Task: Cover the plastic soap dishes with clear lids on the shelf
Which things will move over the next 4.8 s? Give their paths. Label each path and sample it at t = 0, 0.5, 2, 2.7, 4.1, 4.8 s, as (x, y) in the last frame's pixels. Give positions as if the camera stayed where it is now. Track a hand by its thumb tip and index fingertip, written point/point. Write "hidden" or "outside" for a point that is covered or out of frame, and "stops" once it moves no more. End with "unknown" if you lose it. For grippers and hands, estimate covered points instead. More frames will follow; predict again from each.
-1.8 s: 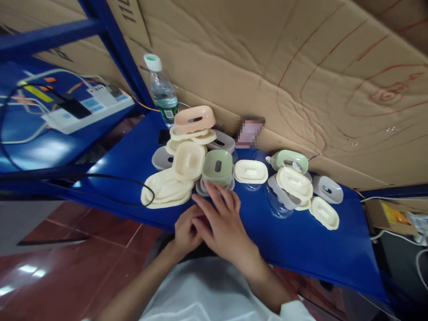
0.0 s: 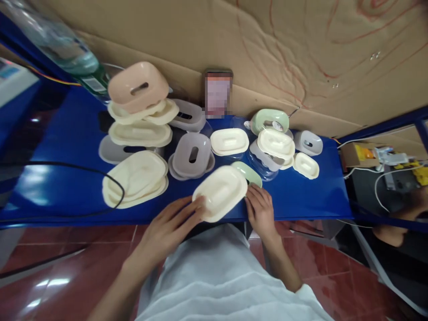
green slotted soap dish: (248, 175) (241, 185) (223, 191) (223, 190) (224, 194) (225, 195)
clear lid with sticker: (272, 125) (272, 125) (272, 125) (272, 125) (243, 182) (225, 192)
left hand: (190, 219)/(205, 214) (213, 208)/(217, 190) (214, 207)/(216, 192) (214, 206)/(217, 190) (215, 209)/(207, 181) (215, 210)/(210, 183)
right hand: (248, 200)/(241, 189) (253, 206)/(245, 197) (233, 207)/(228, 199) (265, 179)/(265, 171) (248, 204)/(252, 177) (233, 210)/(229, 192)

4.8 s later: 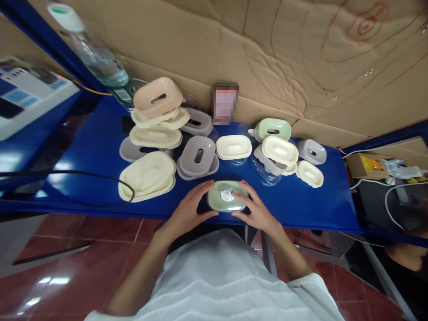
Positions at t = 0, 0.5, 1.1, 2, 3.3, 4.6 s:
green slotted soap dish: (227, 197) (229, 196) (254, 206) (315, 199) stops
clear lid with sticker: (227, 194) (230, 194) (256, 204) (318, 197) stops
grey slotted soap dish: (199, 155) (199, 155) (199, 155) (199, 155) (188, 154) (202, 203)
clear lid with sticker: (235, 161) (235, 161) (235, 161) (235, 161) (242, 191) (243, 190)
left hand: (217, 212)/(214, 185) (218, 211)/(216, 185) (216, 208)/(216, 185) (215, 204)/(220, 195) (189, 177)/(189, 165) (190, 225)/(194, 219)
right hand: (234, 213)/(231, 195) (236, 213)/(235, 191) (258, 221)/(264, 202) (231, 181)/(236, 161) (250, 197)/(242, 185) (245, 205)/(240, 195)

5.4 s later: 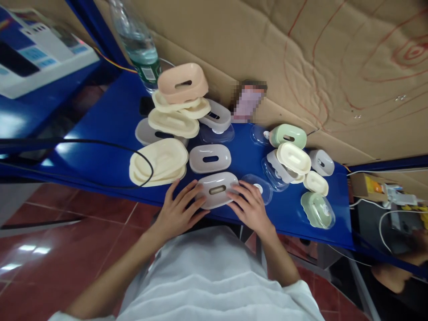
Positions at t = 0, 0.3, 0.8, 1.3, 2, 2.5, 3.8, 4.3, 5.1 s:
grey slotted soap dish: (217, 190) (216, 191) (214, 191) (229, 193) (232, 195) (232, 194) (235, 187) (238, 184) (240, 184)
clear lid with sticker: (257, 188) (257, 188) (256, 188) (246, 193) (234, 191) (233, 190) (236, 186) (239, 185) (242, 183)
left hand: (205, 207)/(206, 199) (204, 207)/(206, 201) (198, 205)/(203, 195) (213, 206)/(218, 189) (217, 208)/(223, 201) (217, 206)/(221, 201) (224, 201)/(224, 188) (224, 201)/(226, 178) (251, 127)/(239, 84)
right hand: (230, 203)/(227, 194) (229, 203)/(224, 195) (254, 206)/(258, 190) (248, 212)/(250, 201) (239, 210)/(235, 202) (238, 207)/(234, 201) (236, 203)/(243, 181) (238, 202)/(248, 182) (241, 200)/(251, 182)

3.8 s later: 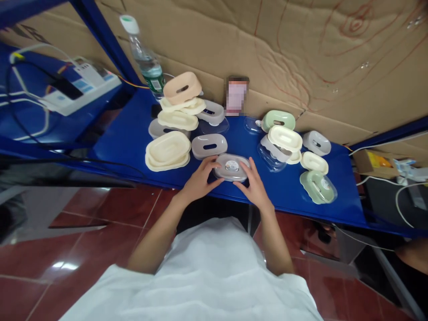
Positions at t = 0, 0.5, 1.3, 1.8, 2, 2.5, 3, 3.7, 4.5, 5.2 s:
grey slotted soap dish: (231, 169) (234, 169) (237, 168) (235, 169) (235, 167) (236, 171) (374, 197) (341, 192) stops
clear lid with sticker: (231, 166) (235, 166) (238, 165) (236, 165) (235, 165) (236, 168) (379, 195) (344, 191) stops
grey slotted soap dish: (209, 146) (209, 146) (209, 146) (209, 146) (209, 146) (209, 146) (209, 146) (209, 146) (241, 140) (236, 142)
cream soap dish tray: (169, 148) (169, 148) (169, 148) (169, 148) (169, 148) (169, 148) (169, 148) (166, 147) (208, 153) (218, 140)
cream soap dish tray: (170, 163) (170, 163) (170, 163) (170, 163) (170, 163) (170, 163) (170, 163) (171, 160) (210, 166) (223, 163)
left hand: (222, 180)/(221, 168) (223, 181)/(222, 160) (237, 114)/(220, 78) (249, 105)/(231, 73) (248, 104)/(233, 70) (248, 109)/(232, 75) (218, 178)/(213, 158) (178, 173)/(168, 157) (203, 169)/(205, 157) (220, 159)/(223, 134)
right hand: (234, 183)/(238, 163) (236, 183)/(243, 163) (239, 181)/(246, 163) (236, 182)/(242, 163) (236, 182)/(243, 162) (237, 185)/(244, 166) (353, 200)/(393, 206) (292, 200)/(295, 191) (239, 151)/(237, 144) (233, 155)/(230, 148)

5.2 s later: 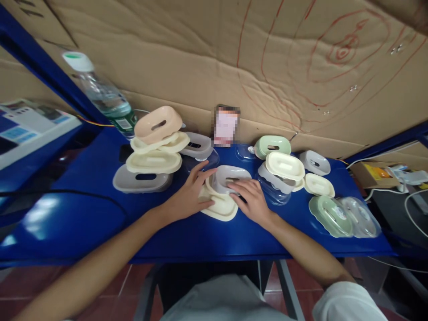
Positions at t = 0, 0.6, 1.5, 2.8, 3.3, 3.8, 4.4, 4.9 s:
grey slotted soap dish: (231, 179) (226, 189) (223, 191) (224, 199) (220, 199) (225, 195) stops
cream soap dish tray: (210, 187) (209, 223) (209, 223) (209, 223) hidden hidden hidden hidden
cream soap dish tray: (219, 207) (173, 230) (173, 215) (162, 202) stops
clear lid with sticker: (202, 161) (202, 161) (202, 161) (216, 164) (213, 165) (212, 168) (225, 175) (227, 191)
left hand: (214, 201)/(214, 170) (149, 231)/(166, 210) (156, 216)/(177, 197) (209, 177)/(208, 164) (208, 179)/(209, 161) (208, 174)/(208, 163) (217, 190)/(219, 172) (219, 211)/(219, 198)
right hand: (230, 195)/(225, 186) (226, 203)/(219, 193) (228, 206)/(218, 198) (223, 216)/(214, 205) (225, 214)/(211, 209) (226, 214)/(220, 203) (237, 205)/(233, 185) (233, 211)/(228, 191)

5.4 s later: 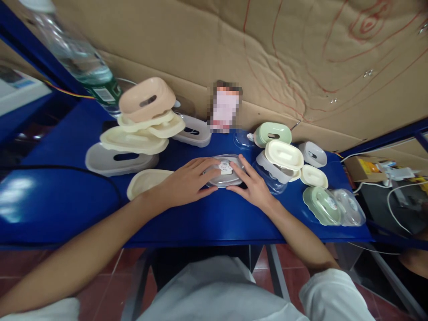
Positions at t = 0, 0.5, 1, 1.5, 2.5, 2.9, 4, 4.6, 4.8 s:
grey slotted soap dish: (225, 174) (223, 170) (222, 166) (224, 171) (244, 210) (384, 185) (340, 172) stops
cream soap dish tray: (150, 185) (150, 185) (150, 185) (150, 185) (160, 193) (160, 194) (158, 190) (207, 184) (209, 177)
clear lid with sticker: (225, 169) (225, 162) (224, 161) (225, 165) (249, 204) (395, 185) (343, 170) stops
left hand: (216, 186)/(220, 176) (216, 181)/(219, 162) (214, 177)/(213, 158) (213, 179)/(214, 160) (176, 203)/(170, 182) (176, 206)/(170, 183) (175, 203)/(168, 182) (213, 191)/(212, 175) (201, 150)/(202, 141)
right hand: (229, 187)/(231, 161) (231, 182)/(238, 155) (233, 180)/(232, 160) (229, 185)/(236, 155) (253, 235)/(265, 201) (364, 196)/(402, 188) (343, 167)/(353, 166) (224, 196)/(219, 186) (226, 193)/(221, 184)

